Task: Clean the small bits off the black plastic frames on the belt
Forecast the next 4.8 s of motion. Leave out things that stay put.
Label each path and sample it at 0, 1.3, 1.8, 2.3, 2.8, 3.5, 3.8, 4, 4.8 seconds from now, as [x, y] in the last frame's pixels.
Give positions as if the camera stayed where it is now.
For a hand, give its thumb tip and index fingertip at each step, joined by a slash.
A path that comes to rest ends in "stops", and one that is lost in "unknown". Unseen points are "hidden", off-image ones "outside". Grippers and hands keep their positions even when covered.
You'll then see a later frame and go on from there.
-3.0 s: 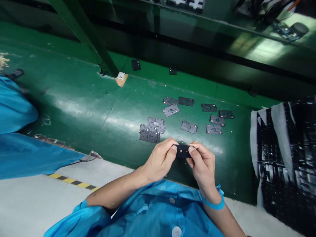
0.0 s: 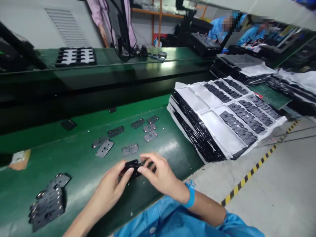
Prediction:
black plastic frame: [133, 167] [125, 165] [129, 163] [132, 163] [131, 159] [128, 161] [129, 162] [133, 159] [136, 158]
left hand: [137, 167]/[134, 170] [130, 167]/[130, 175] [132, 170]/[130, 176] [135, 168]/[132, 176] [131, 164]/[131, 170] [120, 160]/[129, 166] [120, 161]/[130, 165] [128, 163]/[133, 162] [131, 158]/[136, 163]
right hand: [140, 168]/[136, 158] [131, 161]/[132, 157] [133, 158]/[131, 162] [137, 156]/[135, 161] [137, 156]/[138, 158] [133, 162]/[136, 165] [133, 162]/[136, 166] [136, 158]/[139, 161] [144, 152]/[139, 153]

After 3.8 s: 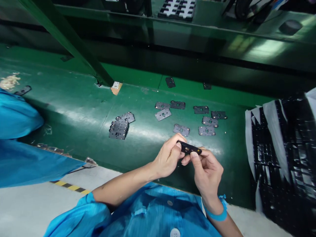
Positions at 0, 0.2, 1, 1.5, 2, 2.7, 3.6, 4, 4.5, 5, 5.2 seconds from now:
black plastic frame: [190, 149] [191, 147] [195, 150] [195, 154] [192, 152] [189, 152] [171, 151] [163, 146] [161, 145] [150, 146] [134, 139]
left hand: [183, 142]/[184, 150] [183, 146]/[187, 148] [193, 147]/[191, 153] [192, 152]/[191, 160] [183, 145]/[183, 156] [181, 143]/[182, 155] [157, 143]/[158, 155] [146, 139]/[146, 152] [144, 138]/[144, 147] [134, 142]/[135, 151] [121, 138]/[123, 139]
right hand: [192, 152]/[191, 157] [196, 150]/[196, 154] [207, 150]/[201, 147] [207, 150]/[200, 152] [199, 152]/[195, 148] [194, 156]/[191, 150] [170, 147]/[167, 145] [153, 147]/[156, 146] [154, 148]/[154, 140] [142, 147]/[142, 148] [144, 153]/[141, 154]

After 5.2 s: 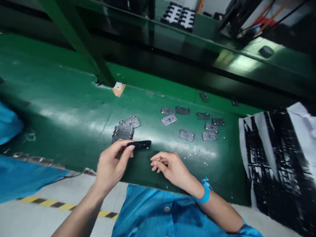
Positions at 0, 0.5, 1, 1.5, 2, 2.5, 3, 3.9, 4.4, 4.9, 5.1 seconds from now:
black plastic frame: [140, 145] [126, 136] [131, 147] stops
black plastic frame: [235, 102] [235, 99] [235, 108] [235, 122] [236, 155] [229, 165] [211, 161] [223, 162] [217, 158] [218, 160] [219, 161]
black plastic frame: [203, 97] [203, 97] [203, 97] [215, 98] [203, 123] [193, 125] stops
left hand: [132, 146]/[132, 146] [119, 132]/[119, 129] [200, 97]/[204, 97] [204, 102]/[207, 96] [196, 117]/[197, 118] [206, 165]/[199, 162] [202, 161]/[196, 160] [198, 162]/[197, 164] [198, 159]/[195, 160] [193, 150]/[192, 160] [192, 150]/[191, 159]
right hand: [155, 160]/[151, 162] [228, 101]/[233, 97] [241, 99]/[237, 100] [228, 124]/[226, 123] [224, 154]/[221, 148] [211, 161]/[210, 153] [204, 156]/[201, 158] [212, 157]/[206, 160] [208, 159]/[204, 156] stops

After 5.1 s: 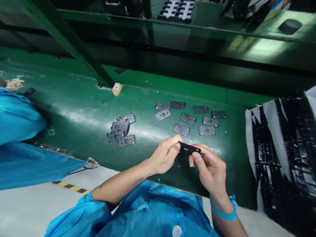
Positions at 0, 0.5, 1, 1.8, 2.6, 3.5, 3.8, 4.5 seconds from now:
black plastic frame: [191, 149] [191, 148] [197, 139] [193, 147] [194, 154] [186, 154] [184, 154] [144, 151]
left hand: [179, 142]/[178, 152] [181, 147]/[182, 151] [189, 143]/[190, 138] [186, 148]/[185, 153] [185, 151]/[183, 159] [176, 144]/[173, 154] [173, 148]/[171, 159] [130, 149]/[132, 149]
right hand: [194, 153]/[188, 149] [197, 150]/[192, 152] [203, 144]/[200, 141] [204, 145]/[200, 143] [203, 149]/[204, 155] [189, 158]/[190, 153] [188, 152]/[186, 151] [147, 155]/[147, 148]

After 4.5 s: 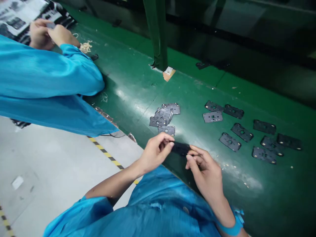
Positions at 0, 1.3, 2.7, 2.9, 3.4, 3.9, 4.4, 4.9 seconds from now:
black plastic frame: [167, 130] [167, 130] [166, 134] [166, 135] [172, 140] [219, 159] [168, 135] [170, 135]
black plastic frame: [181, 149] [166, 131] [168, 131] [169, 133] [173, 138] [205, 150] [178, 140] [178, 139]
left hand: [173, 143]/[173, 142] [164, 121]/[163, 124] [164, 139]/[161, 138] [166, 137]/[164, 135] [170, 140]/[168, 138] [197, 148]/[190, 151] [165, 135]/[162, 132] [162, 142]/[169, 124]
right hand: [189, 156]/[189, 148] [219, 152]/[217, 146] [172, 133]/[170, 130] [174, 136]/[172, 134] [176, 142]/[175, 144] [212, 154]/[205, 145] [188, 146]/[184, 143] [183, 142]/[180, 134]

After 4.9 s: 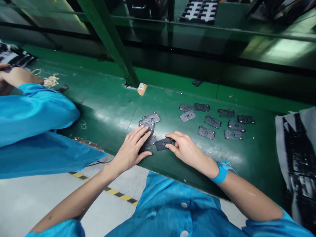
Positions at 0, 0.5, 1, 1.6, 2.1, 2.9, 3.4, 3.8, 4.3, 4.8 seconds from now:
black plastic frame: [149, 142] [155, 138] stops
black plastic frame: [164, 144] [159, 147] stops
black plastic frame: [188, 116] [185, 118] [191, 128] [233, 143] [234, 147] [233, 159] [240, 164] [251, 162] [220, 153] [212, 154]
black plastic frame: [197, 83] [197, 83] [197, 83] [197, 83] [219, 80] [279, 125] [258, 138] stops
black plastic frame: hidden [204, 83] [204, 83] [204, 83] [213, 81] [276, 125] [274, 132] [267, 129] stops
left hand: [151, 150]/[152, 132] [150, 143]/[155, 129] [189, 130]/[189, 124] [237, 139]/[229, 136] [216, 87]/[213, 81] [267, 129]/[267, 124] [266, 132]/[269, 129] [282, 136]/[270, 136] [232, 155]/[216, 154] [213, 156]/[207, 161]
right hand: [168, 144]/[165, 138] [186, 121]/[179, 116] [201, 126]/[197, 129] [245, 141]/[242, 136] [247, 143]/[241, 140] [243, 155]/[237, 149] [255, 162]/[246, 153] [272, 163]/[264, 155] [231, 161]/[226, 158] [227, 156]/[219, 160]

